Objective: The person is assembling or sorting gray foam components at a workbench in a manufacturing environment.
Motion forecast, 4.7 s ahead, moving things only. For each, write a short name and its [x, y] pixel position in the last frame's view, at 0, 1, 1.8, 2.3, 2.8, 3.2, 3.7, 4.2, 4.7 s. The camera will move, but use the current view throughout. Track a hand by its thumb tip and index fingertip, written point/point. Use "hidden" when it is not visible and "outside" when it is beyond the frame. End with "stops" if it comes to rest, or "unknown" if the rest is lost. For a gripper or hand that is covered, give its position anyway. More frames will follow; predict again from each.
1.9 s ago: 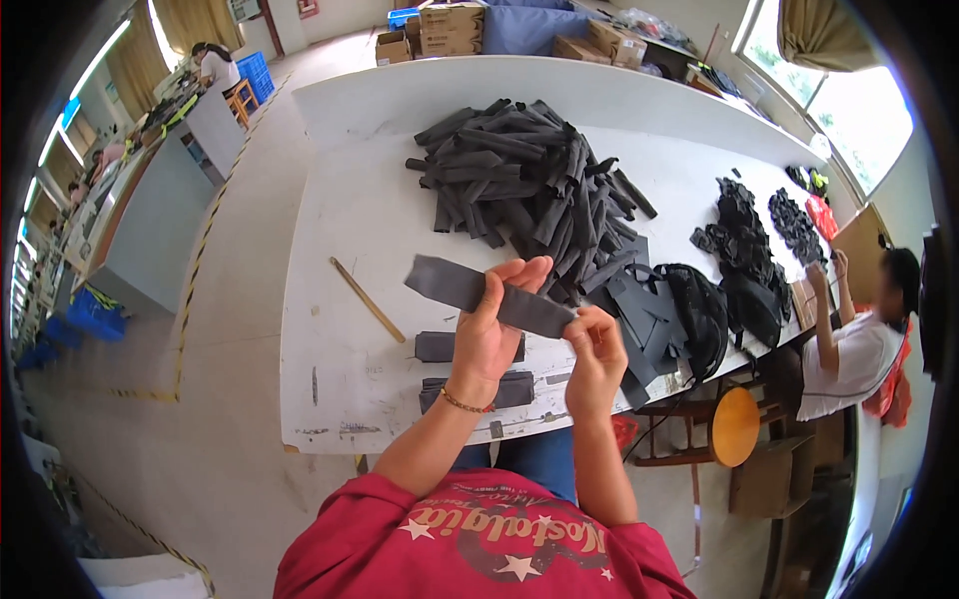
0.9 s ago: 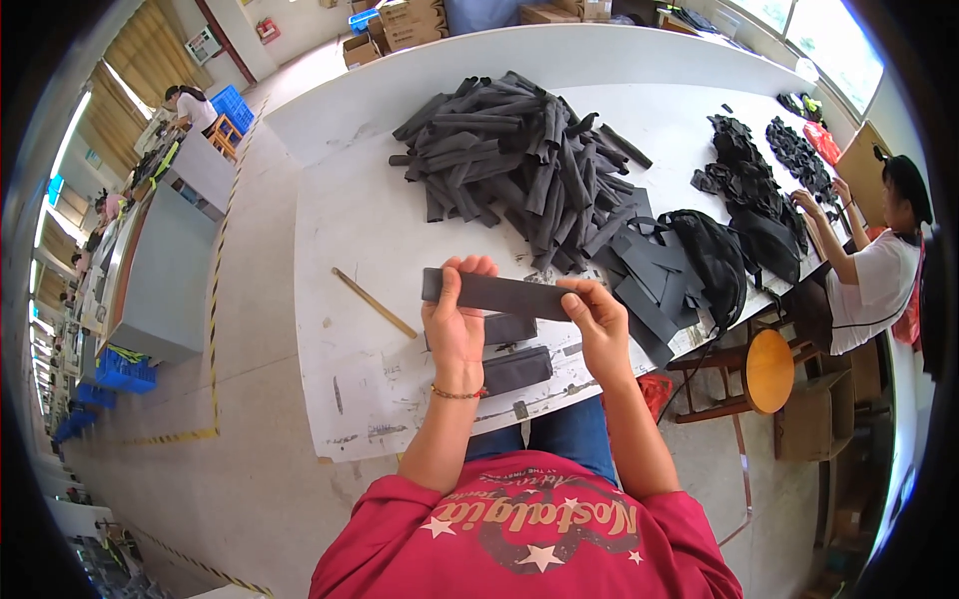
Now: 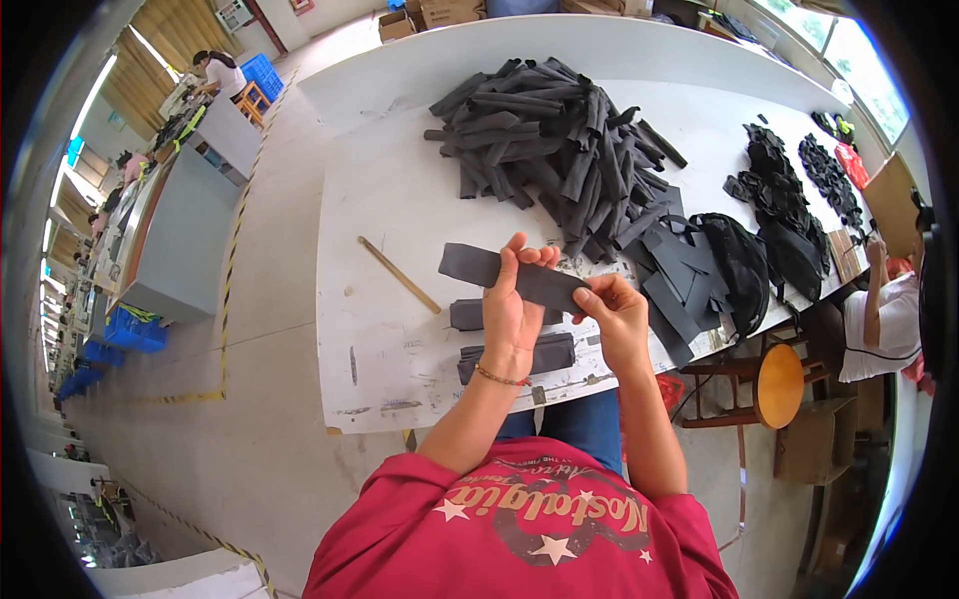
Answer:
gray fabric sleeve: [515, 277] [504, 310] stops
gray fabric sleeve: hidden hidden hidden [582, 185] [533, 222] [543, 236] [540, 246] [512, 231] [523, 246]
flat dark foam strip: hidden hidden [665, 306] [660, 294] [620, 296] [633, 280] [595, 295] [587, 290] [600, 296]
left hand: [500, 249]/[521, 235] [484, 302]/[477, 301] [546, 192]/[542, 192] [582, 189]/[579, 194] [545, 224]/[552, 219] [556, 242]/[559, 230] [563, 232]/[579, 227] [556, 238]/[579, 242] [530, 224]/[553, 217]
right hand: [580, 288]/[582, 288] [548, 300]/[562, 290] [669, 327]/[673, 316] [651, 313]/[672, 303] [613, 309]/[621, 281] [624, 286]/[623, 267] [579, 302]/[593, 267] [574, 309]/[582, 294] [594, 314]/[602, 308]

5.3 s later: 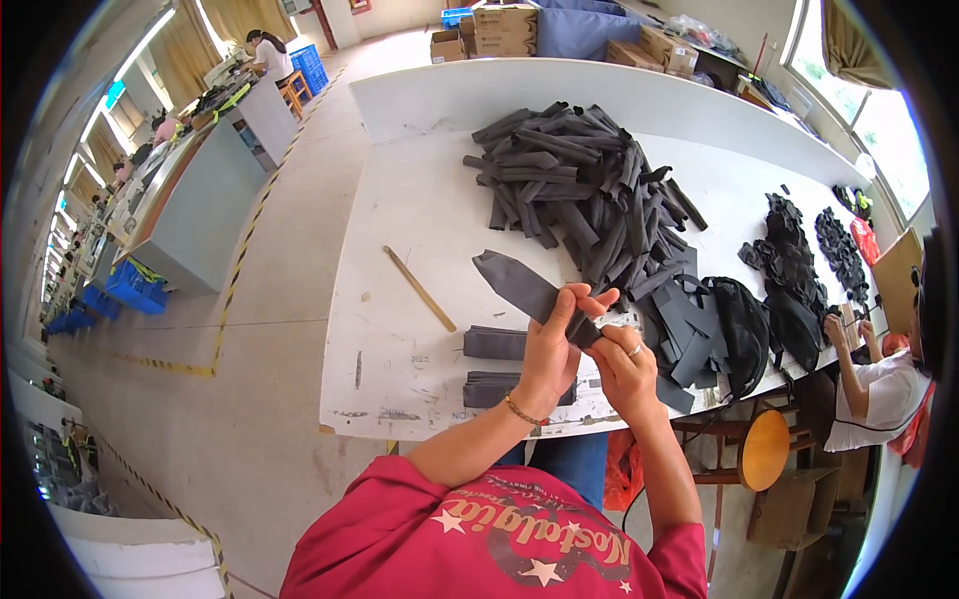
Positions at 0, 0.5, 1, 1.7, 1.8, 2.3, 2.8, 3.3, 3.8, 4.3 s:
gray fabric sleeve: [536, 295] [529, 297] [532, 296] [532, 335] [527, 358] [517, 389] [526, 387] stops
flat dark foam strip: [670, 394] [670, 394] [670, 394] [670, 394] [670, 394] [670, 394] [670, 394] [663, 397] [655, 412] [664, 367]
left hand: [561, 294]/[583, 290] [562, 299]/[583, 296] [543, 280]/[569, 273] [495, 300]/[515, 286] [493, 326]/[500, 318] [501, 382]/[498, 380] [517, 387]/[517, 381] [566, 235]/[569, 237] [574, 223]/[572, 224] [578, 228]/[573, 231]
right hand: [589, 351]/[596, 344] [582, 349]/[584, 343] [592, 331]/[598, 336] [590, 350]/[583, 346] [586, 363]/[579, 358] [567, 384]/[578, 379] [561, 387]/[572, 376] [652, 413]/[657, 396] [640, 434]/[649, 405] [669, 371]/[678, 360]

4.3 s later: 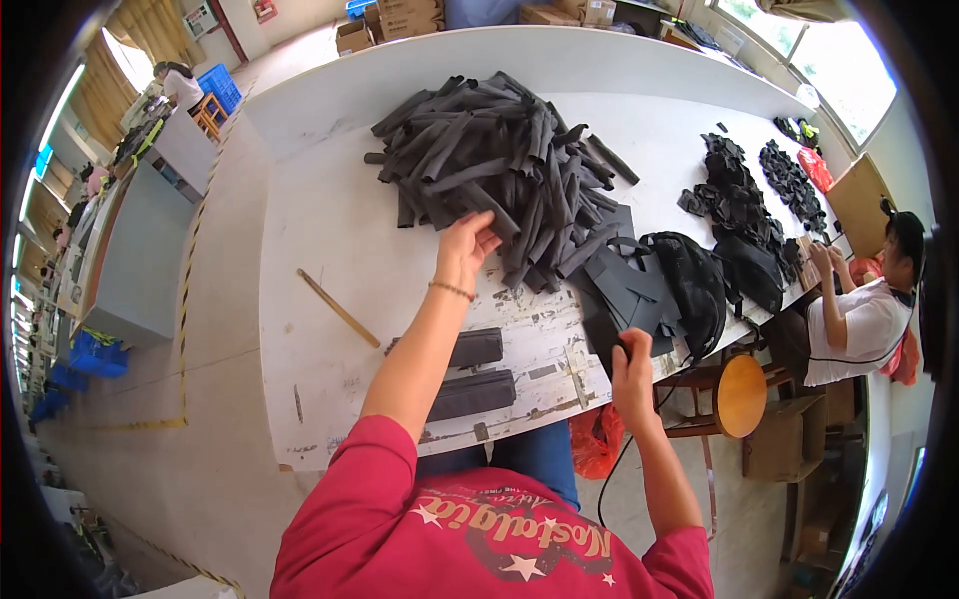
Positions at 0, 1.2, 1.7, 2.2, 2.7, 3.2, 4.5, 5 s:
gray fabric sleeve: [489, 208] [458, 286] [462, 296] [454, 296] [432, 308] [425, 304] [423, 324] [424, 324]
flat dark foam strip: [608, 344] [536, 337] [552, 339] [541, 345] [519, 349] [513, 350] hidden hidden
left hand: [490, 210]/[485, 213] [464, 275]/[474, 274] [471, 280]/[479, 280] [478, 298]/[477, 288] [485, 303]/[502, 306] [475, 304]/[491, 305] [431, 296]/[455, 280] [436, 300]/[459, 284]
right hand: [615, 348]/[623, 334] [528, 348]/[530, 324] [544, 341]/[541, 322] [520, 350]/[533, 318] [509, 366]/[515, 346] [519, 364]/[524, 360] [505, 353]/[506, 348] [499, 352]/[500, 346]

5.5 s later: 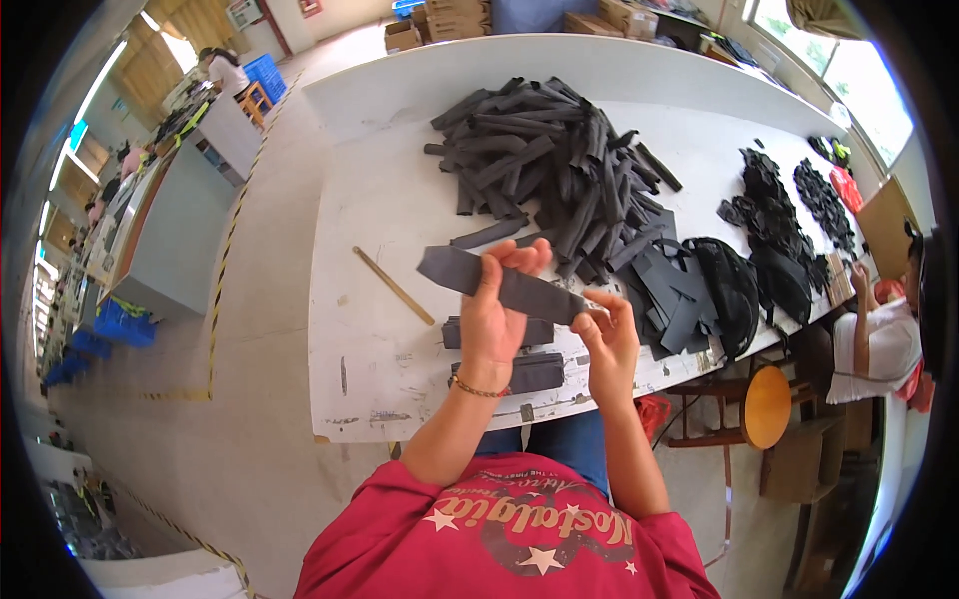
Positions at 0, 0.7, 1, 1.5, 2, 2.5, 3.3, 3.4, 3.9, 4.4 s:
gray fabric sleeve: [503, 286] [538, 315] [497, 324] [478, 336] [478, 330] [508, 334] stops
gray fabric sleeve: [490, 234] [490, 234] [490, 234] [490, 234] [490, 234] [485, 232] [470, 234] [476, 237] [509, 256] [516, 255]
left hand: [485, 257]/[511, 244] [475, 265]/[499, 250] [455, 280]/[461, 276] [470, 323]/[461, 322] [456, 314]/[455, 311] [446, 251]/[447, 245] [467, 234]/[476, 233] [477, 240]/[486, 238] [530, 259]/[531, 251] [526, 254]/[532, 250]
right hand: [584, 315]/[586, 307] [550, 326]/[552, 320] [559, 308]/[556, 316] [541, 328]/[558, 315] [540, 322]/[557, 309] [652, 299]/[656, 299] [655, 313]/[657, 301] [652, 301]/[654, 292] [552, 286]/[570, 283] [579, 295]/[582, 279]

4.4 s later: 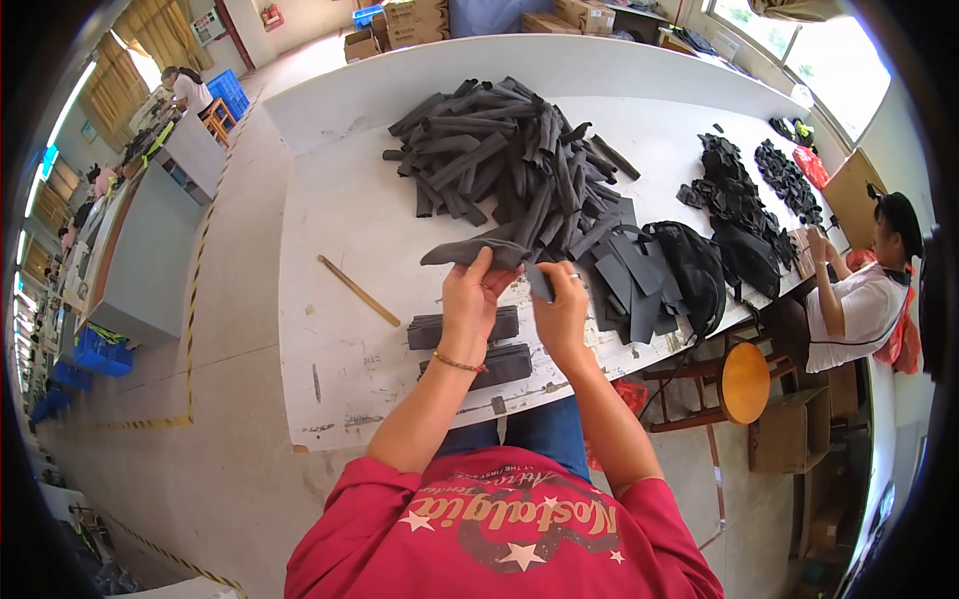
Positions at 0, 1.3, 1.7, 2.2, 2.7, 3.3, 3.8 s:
gray fabric sleeve: [477, 252] [493, 262] [462, 256] [469, 254] [471, 253] [470, 254] [438, 261]
flat dark foam strip: [541, 283] [544, 299] [563, 292] [543, 290] [544, 280] [543, 285] [523, 309]
left hand: [485, 249]/[491, 245] [508, 274]/[513, 271] [473, 255]/[480, 251] [477, 254]/[485, 252] [487, 257]/[491, 256] [506, 270]/[498, 256] [471, 255]/[485, 250]
right hand: [540, 286]/[542, 270] [542, 311]/[541, 290] [556, 315]/[564, 275] [544, 304]/[543, 277] [554, 292]/[547, 273] [541, 296]/[539, 262] [511, 327]/[518, 310]

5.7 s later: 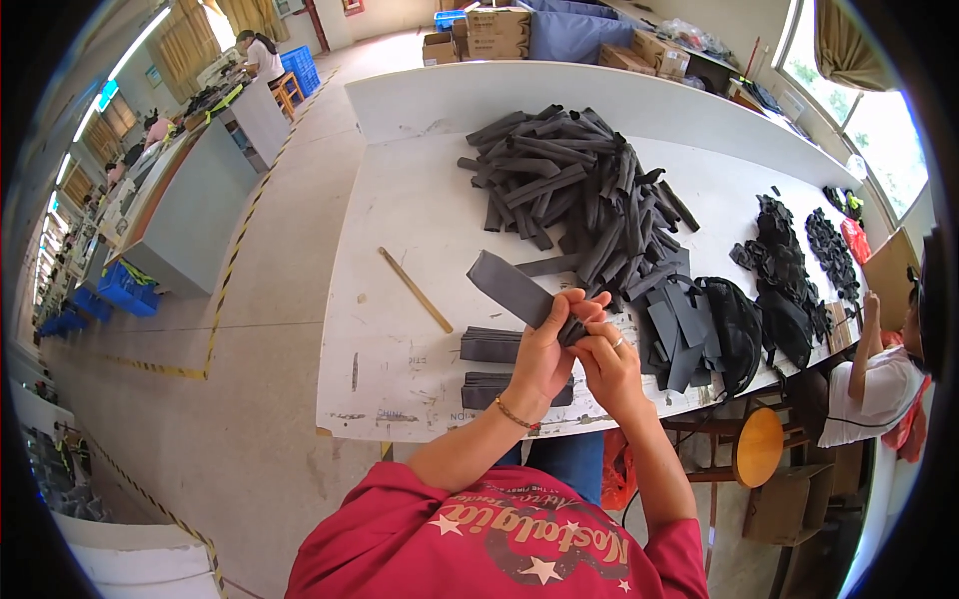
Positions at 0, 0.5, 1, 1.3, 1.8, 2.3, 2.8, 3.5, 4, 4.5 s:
gray fabric sleeve: [524, 297] [505, 284] [534, 323] [523, 364] [517, 384] [523, 386] [525, 375] stops
gray fabric sleeve: [548, 265] [548, 265] [548, 265] [548, 265] [548, 265] [548, 265] [548, 265] [548, 265] [548, 265] [535, 251]
flat dark foam strip: hidden hidden hidden hidden hidden hidden hidden hidden [670, 325] [653, 306]
left hand: [557, 297]/[579, 295] [523, 269]/[547, 264] [485, 285]/[502, 281] [484, 339]/[483, 336] [483, 373]/[475, 373] [510, 376]/[510, 353] [526, 359]/[521, 329] [524, 366]/[522, 333] [538, 255]/[538, 245] [535, 243]/[540, 254]
right hand: [575, 349]/[582, 345] [616, 332]/[616, 327] [582, 330]/[588, 330] [576, 358]/[577, 358] [558, 377]/[565, 374] [562, 379]/[569, 365] [553, 372]/[540, 338] [603, 356]/[606, 327] [662, 334]/[674, 323] [652, 315]/[655, 301]

